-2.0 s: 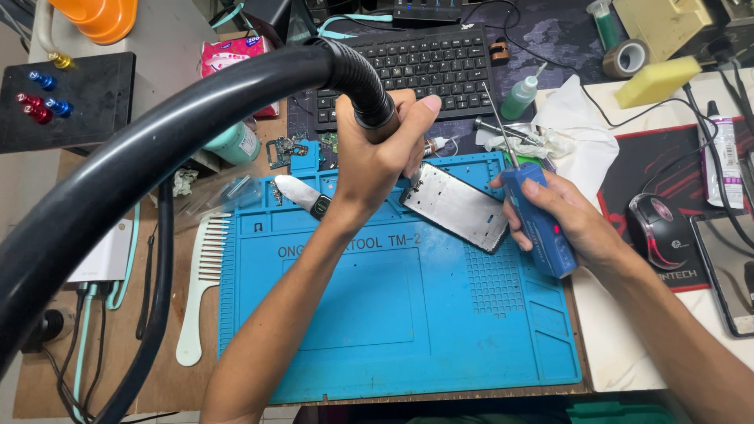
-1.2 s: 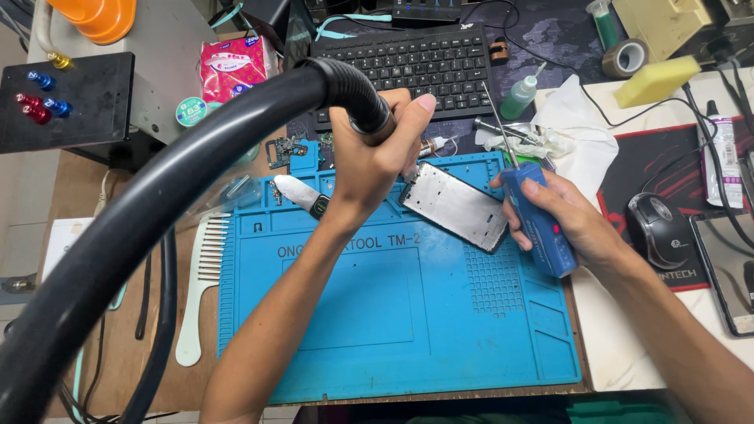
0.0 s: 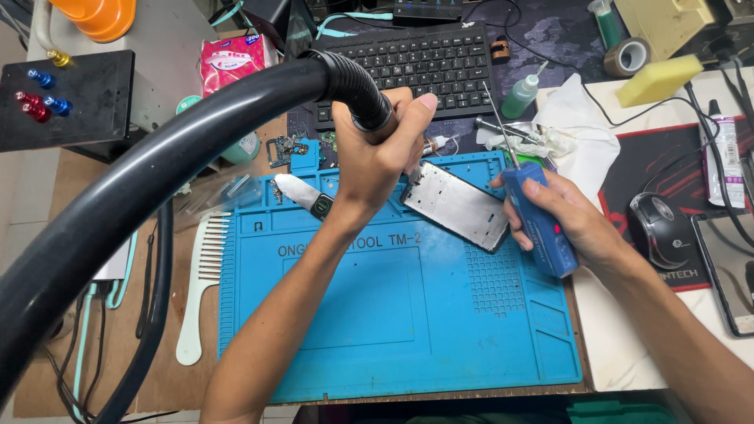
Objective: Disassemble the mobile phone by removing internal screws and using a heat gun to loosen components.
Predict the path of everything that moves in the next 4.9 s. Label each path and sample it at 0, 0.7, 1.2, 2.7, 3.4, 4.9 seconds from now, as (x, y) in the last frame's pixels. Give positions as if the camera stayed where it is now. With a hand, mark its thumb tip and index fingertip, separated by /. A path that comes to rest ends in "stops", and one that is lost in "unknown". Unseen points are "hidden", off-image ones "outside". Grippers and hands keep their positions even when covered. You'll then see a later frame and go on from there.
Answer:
black heat gun with hose: (379, 127) (379, 131) (364, 114) (121, 131) outside (26, 143)
blue electric screwdriver tool: (540, 217) (540, 219) (540, 216) (387, 281) (416, 332) (416, 332)
left hand: (431, 99)/(404, 154) (426, 97)/(406, 157) (416, 83)/(390, 139) (3, 192)/(62, 143) outside (63, 180)/(119, 172)
right hand: (527, 180)/(493, 182) (528, 183)/(493, 183) (525, 183)/(493, 188) (393, 282)/(393, 220) (217, 287)/(206, 303) (341, 276)/(324, 232)

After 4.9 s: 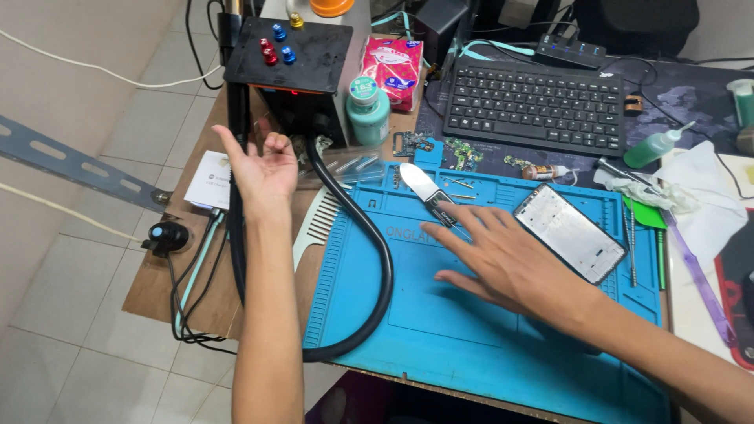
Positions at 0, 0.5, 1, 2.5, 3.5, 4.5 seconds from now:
blue electric screwdriver tool: (554, 327) (534, 288) (719, 297) (640, 252) (633, 253) (639, 252)
silver phone frame: (569, 232) (569, 232) (569, 232) (498, 146) (539, 146) (537, 147)
left hand: (215, 127)/(250, 132) (290, 129)/(308, 145) (507, 200)/(513, 167) (465, 126)/(503, 126) (502, 132)/(542, 135) (499, 134)/(542, 131)
right hand: (435, 276)/(428, 232) (490, 306)/(519, 276) (643, 269)/(649, 280) (581, 273)/(585, 235) (577, 283)/(584, 241) (584, 279)/(590, 239)

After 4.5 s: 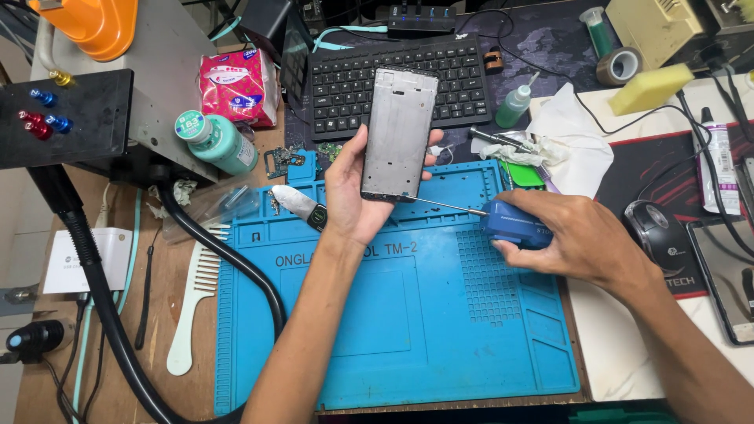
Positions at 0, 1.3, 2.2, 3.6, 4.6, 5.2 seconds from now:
blue electric screwdriver tool: (516, 225) (509, 230) (510, 232) (508, 232) (500, 235) (503, 235)
silver phone frame: (398, 134) (409, 136) (420, 141) (424, 140) (424, 140) (418, 138)
left hand: (364, 127)/(414, 109) (374, 130)/(426, 114) (385, 131)/(436, 117) (389, 133)/(439, 117) (390, 133)/(440, 118) (382, 132)/(433, 113)
right hand: (500, 248)/(499, 204) (493, 253)/(491, 207) (492, 255)/(490, 210) (490, 254)/(489, 207) stops

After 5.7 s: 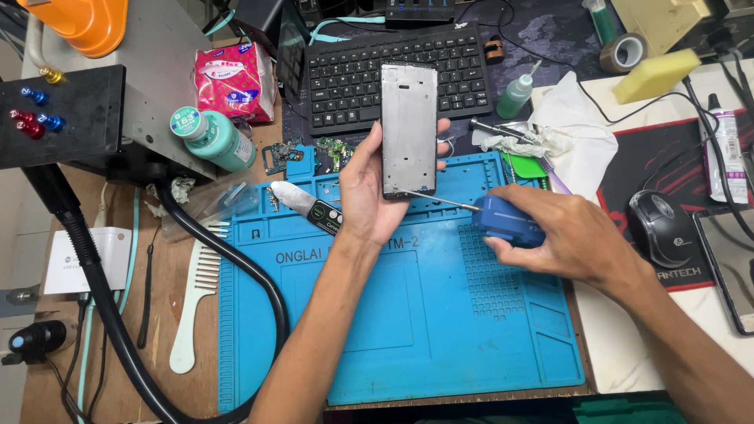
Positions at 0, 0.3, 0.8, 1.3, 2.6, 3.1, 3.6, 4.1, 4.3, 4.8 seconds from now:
blue electric screwdriver tool: (508, 221) (553, 188) (563, 179) (554, 188) (516, 223) (513, 227) (507, 228) (506, 232) (508, 225) (532, 206)
silver phone frame: (409, 130) (406, 133) (411, 144) (413, 146) (374, 130) (396, 135) (409, 138) (409, 140) (406, 140) (431, 213)
left hand: (378, 124)/(422, 102) (383, 125)/(416, 103) (397, 138)/(428, 123) (399, 139)/(430, 127) (341, 121)/(387, 89) (364, 119)/(413, 101) (378, 125)/(425, 105) (377, 129)/(427, 109) (371, 125)/(422, 106) (421, 189)/(403, 176)
right hand: (492, 245)/(490, 197) (531, 210)/(542, 159) (537, 200)/(557, 154) (532, 207)/(546, 163) (498, 245)/(497, 197) (497, 252)/(494, 202) (490, 250)/(487, 202) (490, 253)/(487, 211) (490, 248)/(488, 198) (513, 229)/(517, 177)

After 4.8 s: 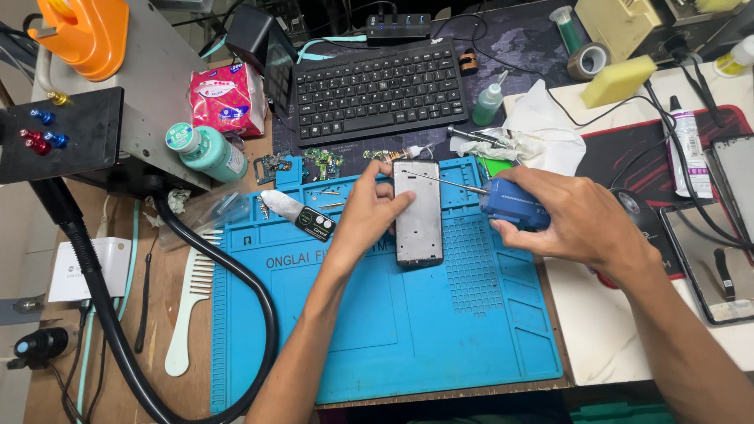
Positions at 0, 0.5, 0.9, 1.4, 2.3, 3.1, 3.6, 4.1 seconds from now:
blue electric screwdriver tool: (515, 205) (509, 213) (511, 216) (509, 221) (577, 184) (505, 201) (487, 202) (375, 227)
left hand: (412, 193)/(394, 181) (409, 210)/(397, 189) (411, 199)/(398, 202) (410, 208)/(397, 209) (324, 185)/(314, 193) (370, 183)/(339, 196) (285, 155)/(300, 146) (112, 200)/(135, 191)
right hand: (498, 227)/(500, 179) (492, 233)/(493, 191) (497, 237)/(494, 195) (498, 244)/(491, 197) (545, 213)/(572, 164) (478, 230)/(497, 182) (466, 223)/(471, 198) (336, 214)/(353, 233)

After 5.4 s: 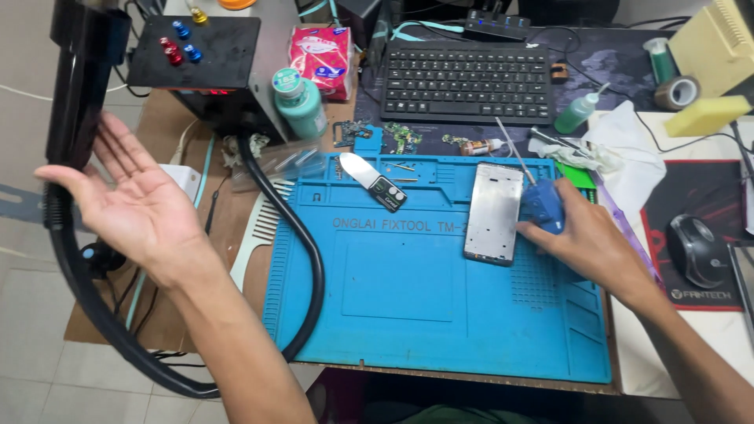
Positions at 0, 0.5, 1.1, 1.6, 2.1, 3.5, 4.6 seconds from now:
black heat gun with hose: (80, 94) (285, 128) (368, 176) (413, 164) (430, 100) (407, 137) (406, 121)
blue electric screwdriver tool: (542, 206) (513, 165) (535, 142) (536, 114) (571, 164) (549, 183) (553, 182)
silver phone frame: (494, 213) (499, 205) (506, 196) (494, 178) (500, 169) (490, 159) (490, 159)
left hand: (46, 182)/(70, 132) (151, 177)/(191, 131) (291, 168)/(325, 151) (364, 168)/(384, 143) (395, 81)/(410, 58) (410, 104)/(406, 152) (425, 89)/(412, 140)
right hand: (519, 227)/(548, 212) (484, 206)/(518, 167) (503, 166)/(548, 151) (510, 131)/(533, 127) (537, 158)/(555, 145) (527, 191)/(555, 171) (529, 191)/(559, 169)

